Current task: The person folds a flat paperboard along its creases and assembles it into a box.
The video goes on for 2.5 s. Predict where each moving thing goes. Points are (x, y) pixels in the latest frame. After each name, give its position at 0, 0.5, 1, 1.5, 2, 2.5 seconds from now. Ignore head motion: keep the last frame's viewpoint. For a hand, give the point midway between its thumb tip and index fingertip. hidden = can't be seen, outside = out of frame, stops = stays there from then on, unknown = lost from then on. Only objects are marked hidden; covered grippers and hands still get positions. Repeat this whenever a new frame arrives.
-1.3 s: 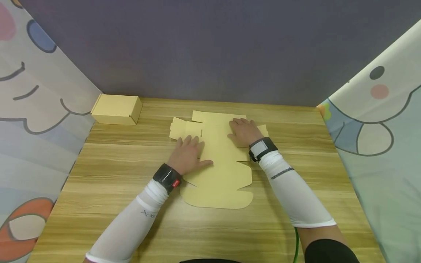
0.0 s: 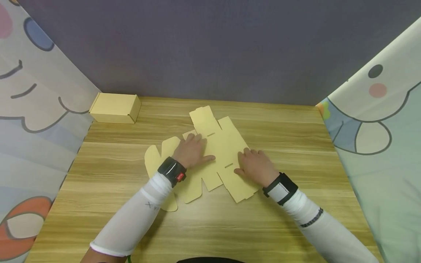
left hand: (208, 152) (213, 152) (215, 155) stops
right hand: (240, 169) (233, 185) (243, 157) (244, 148) (236, 139) (231, 138)

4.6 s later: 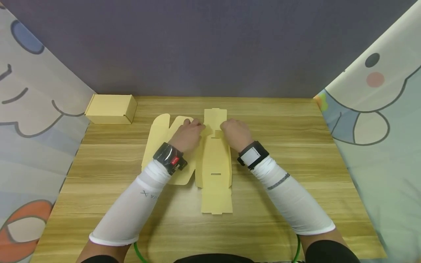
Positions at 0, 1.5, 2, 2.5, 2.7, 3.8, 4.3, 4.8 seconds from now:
left hand: (201, 132) (213, 132) (214, 132) (214, 132) (214, 132) (210, 132) (200, 121) (203, 129)
right hand: (227, 132) (227, 133) (226, 133) (225, 122) (227, 126) (226, 125) (226, 128) (227, 131)

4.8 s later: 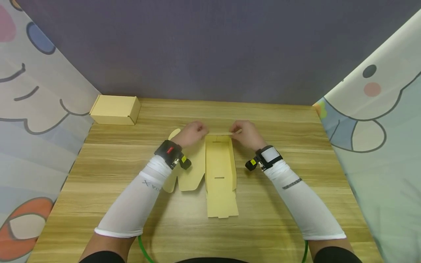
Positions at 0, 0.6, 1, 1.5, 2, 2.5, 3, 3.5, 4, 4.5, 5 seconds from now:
yellow foldable paperboard box: (214, 160) (214, 161) (214, 161) (214, 160) (214, 159) (214, 160) (215, 159) (213, 159) (214, 161) (221, 165) (224, 170)
left hand: (206, 131) (208, 136) (208, 136) (210, 137) (210, 137) (209, 136) (209, 136) (196, 139) (193, 152) (196, 140) (211, 141)
right hand: (230, 134) (226, 137) (226, 139) (224, 139) (223, 138) (222, 138) (222, 133) (242, 152) (246, 145) (232, 136) (216, 139)

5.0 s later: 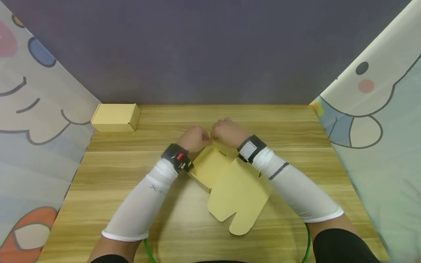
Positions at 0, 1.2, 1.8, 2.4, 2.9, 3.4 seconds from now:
left hand: (210, 143) (201, 144) (201, 143) (200, 143) (205, 141) (212, 144)
right hand: (215, 141) (230, 149) (227, 145) stops

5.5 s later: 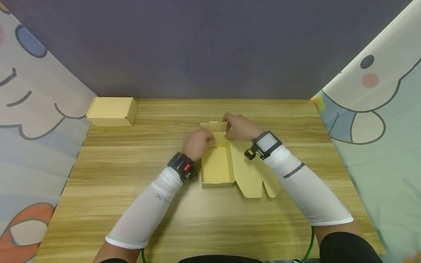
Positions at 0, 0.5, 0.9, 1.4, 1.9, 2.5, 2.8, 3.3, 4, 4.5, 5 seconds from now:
left hand: (214, 142) (207, 141) (199, 137) (201, 140) (201, 139) (205, 144) (205, 143) stops
right hand: (223, 130) (223, 132) (222, 136) (227, 139) (223, 142) (222, 146) (220, 144) (221, 141) (218, 140) stops

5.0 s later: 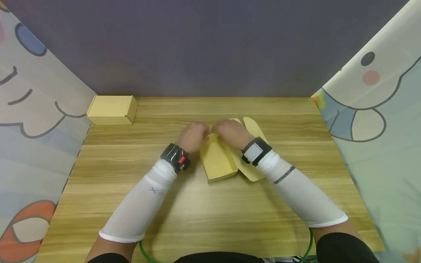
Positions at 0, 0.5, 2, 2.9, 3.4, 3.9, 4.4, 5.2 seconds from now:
yellow foldable paperboard box: (222, 156) (223, 148) (219, 149) (216, 139) (216, 136) (215, 131) (214, 128) (214, 136)
left hand: (205, 139) (197, 146) (201, 138) (197, 137) (182, 118) (185, 113) (186, 119) (187, 134)
right hand: (217, 136) (233, 134) (227, 148) (241, 124) (243, 119) (244, 112) (241, 119) (242, 131)

